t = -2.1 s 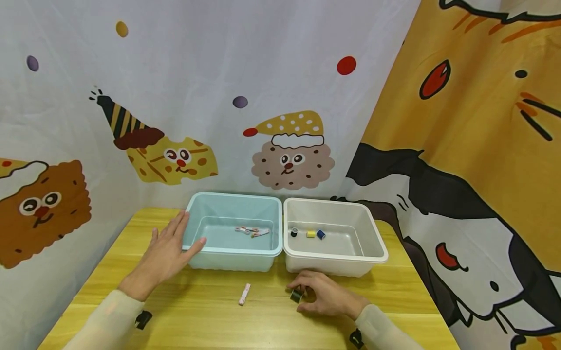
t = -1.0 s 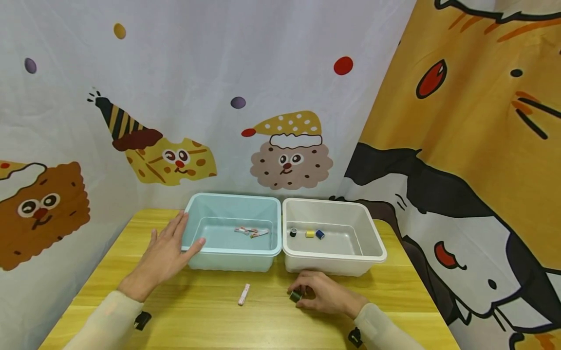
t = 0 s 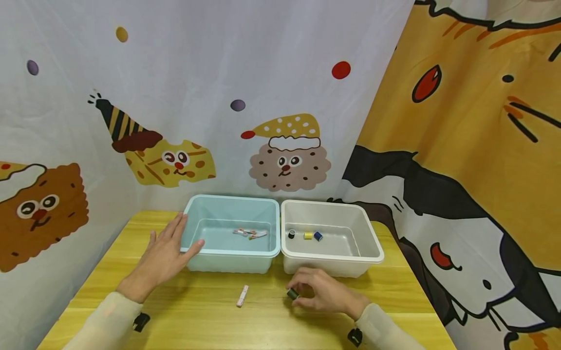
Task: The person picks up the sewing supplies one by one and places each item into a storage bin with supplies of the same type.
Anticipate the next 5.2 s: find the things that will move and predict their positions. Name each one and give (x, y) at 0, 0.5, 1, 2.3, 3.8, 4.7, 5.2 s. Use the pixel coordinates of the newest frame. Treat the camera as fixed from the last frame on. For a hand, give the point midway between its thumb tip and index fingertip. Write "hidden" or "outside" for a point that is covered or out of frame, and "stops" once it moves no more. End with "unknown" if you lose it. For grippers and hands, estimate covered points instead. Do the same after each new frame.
dark green thread spool: (293, 294) (292, 289) (292, 281) (302, 239) (304, 218) (301, 219) (301, 224)
right hand: (291, 299) (289, 294) (290, 288) (300, 245) (304, 223) (302, 223) (303, 229)

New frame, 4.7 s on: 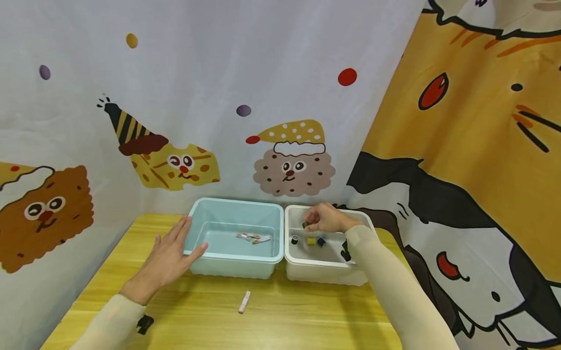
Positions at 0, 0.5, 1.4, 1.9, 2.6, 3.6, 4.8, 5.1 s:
dark green thread spool: (305, 225) (305, 229) (303, 240) stops
right hand: (306, 229) (306, 234) (307, 233) (309, 226) (311, 218) (299, 232) (282, 266) (279, 272)

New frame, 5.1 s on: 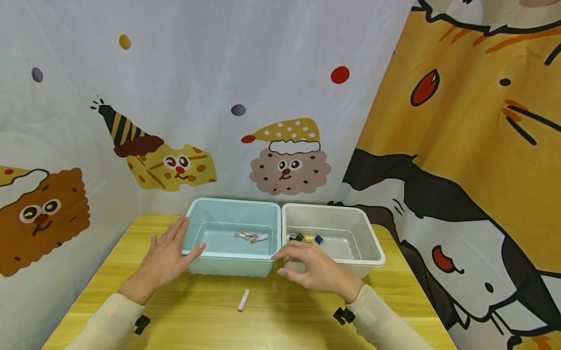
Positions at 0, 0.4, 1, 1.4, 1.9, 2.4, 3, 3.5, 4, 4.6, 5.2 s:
right hand: (277, 269) (270, 282) (258, 297) (250, 303) (244, 306) (245, 306) (248, 307) stops

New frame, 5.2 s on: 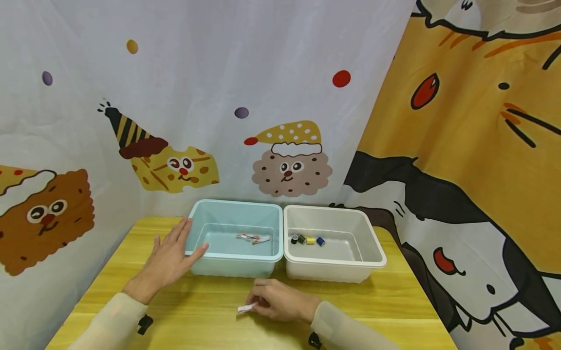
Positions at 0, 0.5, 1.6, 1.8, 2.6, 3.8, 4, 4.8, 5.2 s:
small pink sewing clip: (247, 307) (246, 305) (238, 288) (237, 282) (238, 245) (226, 218) (222, 218) (223, 218) (223, 224)
right hand: (250, 310) (249, 308) (244, 292) (243, 285) (243, 249) (230, 221) stops

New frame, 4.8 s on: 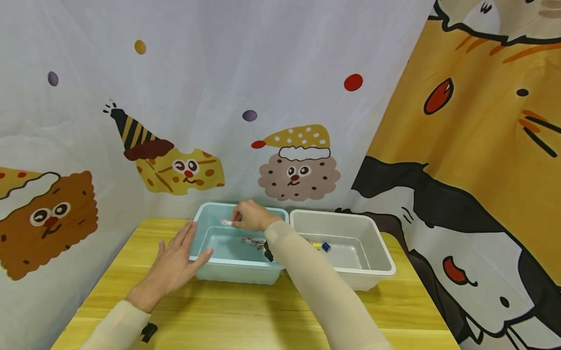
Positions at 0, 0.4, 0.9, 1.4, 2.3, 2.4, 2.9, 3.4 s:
small pink sewing clip: (229, 223) (228, 229) (233, 244) stops
right hand: (232, 225) (231, 226) (233, 223) (233, 218) (238, 218) (241, 221) (262, 229) (290, 242)

